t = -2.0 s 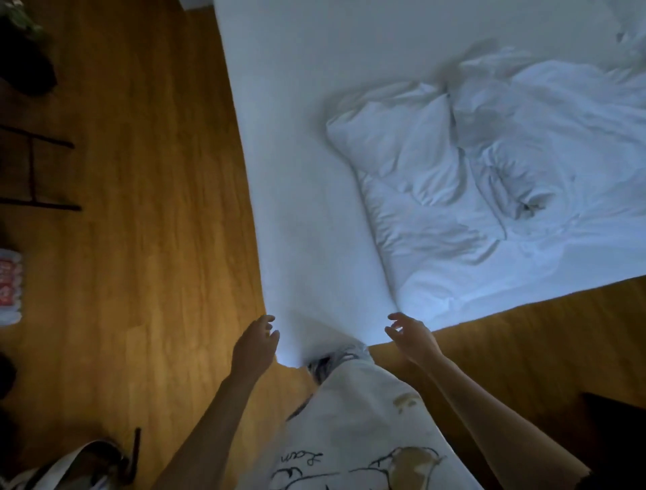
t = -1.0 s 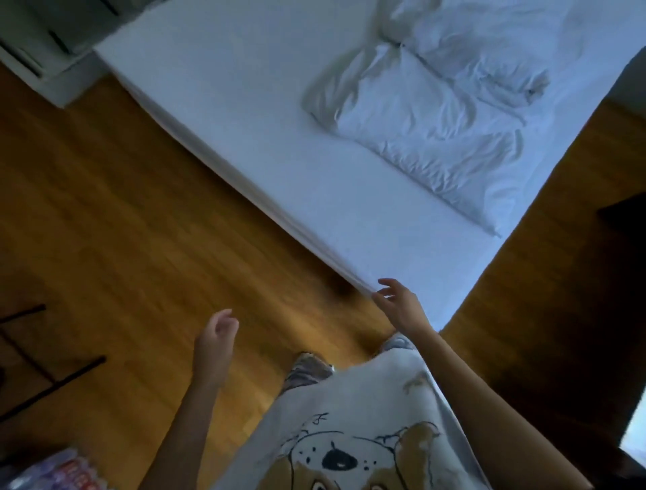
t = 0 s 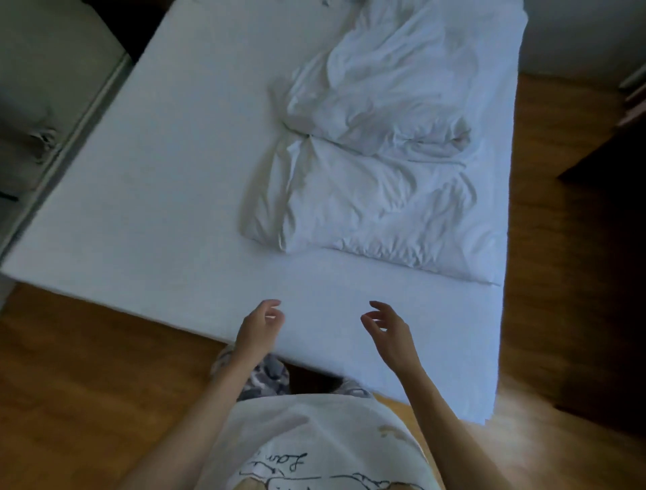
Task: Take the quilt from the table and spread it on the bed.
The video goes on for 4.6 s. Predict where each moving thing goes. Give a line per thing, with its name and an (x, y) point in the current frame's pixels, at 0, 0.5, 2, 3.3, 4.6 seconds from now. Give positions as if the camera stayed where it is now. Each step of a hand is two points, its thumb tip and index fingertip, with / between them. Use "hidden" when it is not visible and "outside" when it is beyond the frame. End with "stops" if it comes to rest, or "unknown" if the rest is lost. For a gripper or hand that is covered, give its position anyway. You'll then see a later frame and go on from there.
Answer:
white quilt: (382, 131) (382, 131) (309, 91) (309, 130) (262, 165)
left hand: (279, 313)/(281, 305) (291, 186)/(294, 179) (194, 33)/(192, 15) (197, 229)/(222, 210) (212, 252)/(217, 233)
right hand: (363, 318)/(367, 306) (345, 236)/(366, 234) (159, 99)/(173, 97) (249, 275)/(266, 263) (263, 260)/(282, 244)

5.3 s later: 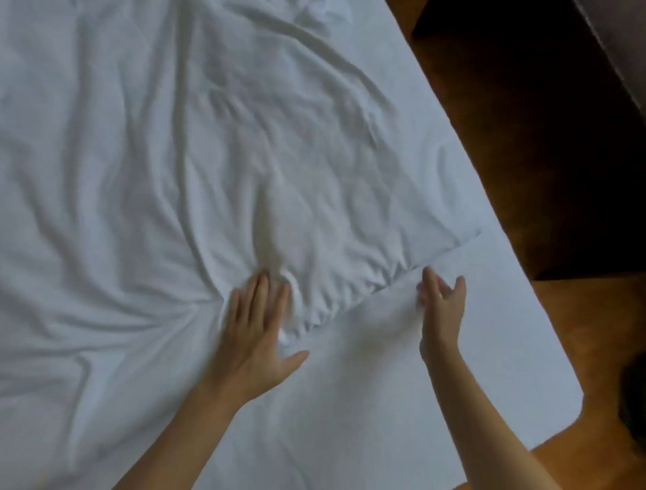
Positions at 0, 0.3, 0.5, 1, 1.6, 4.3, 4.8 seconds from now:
white quilt: (182, 172) (174, 118) (67, 48) outside outside (174, 448) (278, 419)
left hand: (300, 346)/(278, 281) (282, 316)/(286, 259) (79, 152)/(35, 94) (146, 209)/(55, 163) (27, 201)/(31, 194) outside outside
right hand: (420, 268)/(453, 274) (380, 193)/(403, 186) (173, 252)/(166, 181) (140, 374)/(87, 327) (448, 275)/(454, 218) outside outside

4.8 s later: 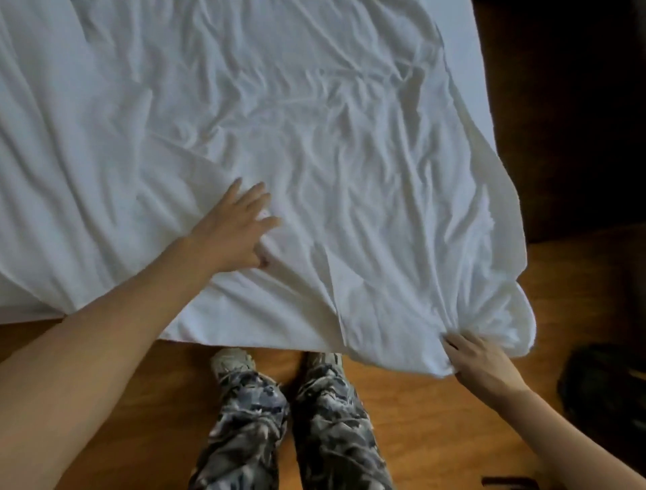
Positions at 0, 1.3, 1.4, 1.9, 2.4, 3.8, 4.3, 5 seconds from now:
white quilt: (262, 131) (190, 11) (190, 11) (190, 11) (190, 11) (316, 159) (345, 141) (388, 115)
left hand: (262, 255)/(274, 210) outside outside (375, 469)/(353, 445) (631, 416)/(583, 396) (472, 244)/(449, 235) (517, 260)/(505, 248) (579, 217)/(561, 216)
right hand: (471, 376)/(447, 357) outside/(397, 452) (414, 467)/(398, 430) (582, 270)/(544, 261) outside (434, 98)/(412, 107) (481, 97)/(472, 96) (559, 138)/(534, 151)

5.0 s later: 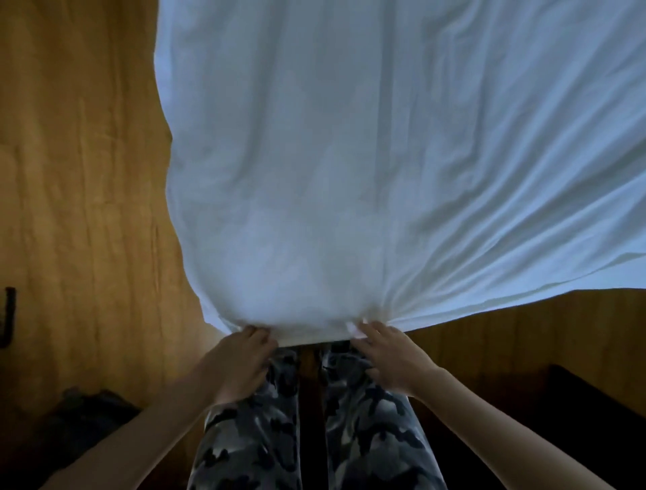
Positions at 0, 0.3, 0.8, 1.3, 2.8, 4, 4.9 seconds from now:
white quilt: (414, 131) (395, 139) (363, 154) outside outside outside outside
left hand: (262, 372)/(269, 356) (223, 326)/(237, 312) (160, 340)/(178, 322) (176, 406)/(173, 391) unknown
right hand: (365, 365)/(356, 340) (357, 334)/(339, 316) (280, 331)/(271, 328) (245, 380)/(246, 363) unknown

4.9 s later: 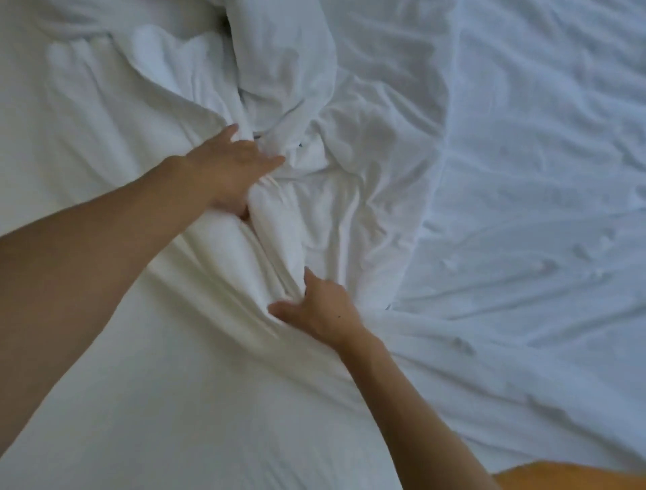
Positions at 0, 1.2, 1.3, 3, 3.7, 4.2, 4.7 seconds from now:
white quilt: (404, 192) (270, 321) (231, 348) outside outside (22, 478) outside
left hand: (255, 211)/(278, 158) outside/(110, 472) (113, 421)/(94, 372) outside outside outside outside
right hand: (271, 304)/(297, 278) outside outside outside outside outside outside

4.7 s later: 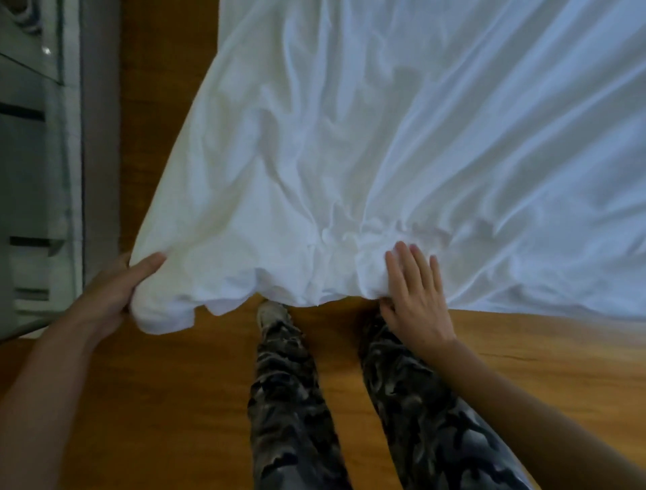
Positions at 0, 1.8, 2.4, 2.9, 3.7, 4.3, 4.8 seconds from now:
white quilt: (414, 136) outside stops
left hand: (168, 248)/(168, 241) (145, 287)/(133, 278) (218, 411)/(225, 364) outside unknown
right hand: (388, 298)/(393, 252) (288, 363)/(289, 346) outside outside unknown

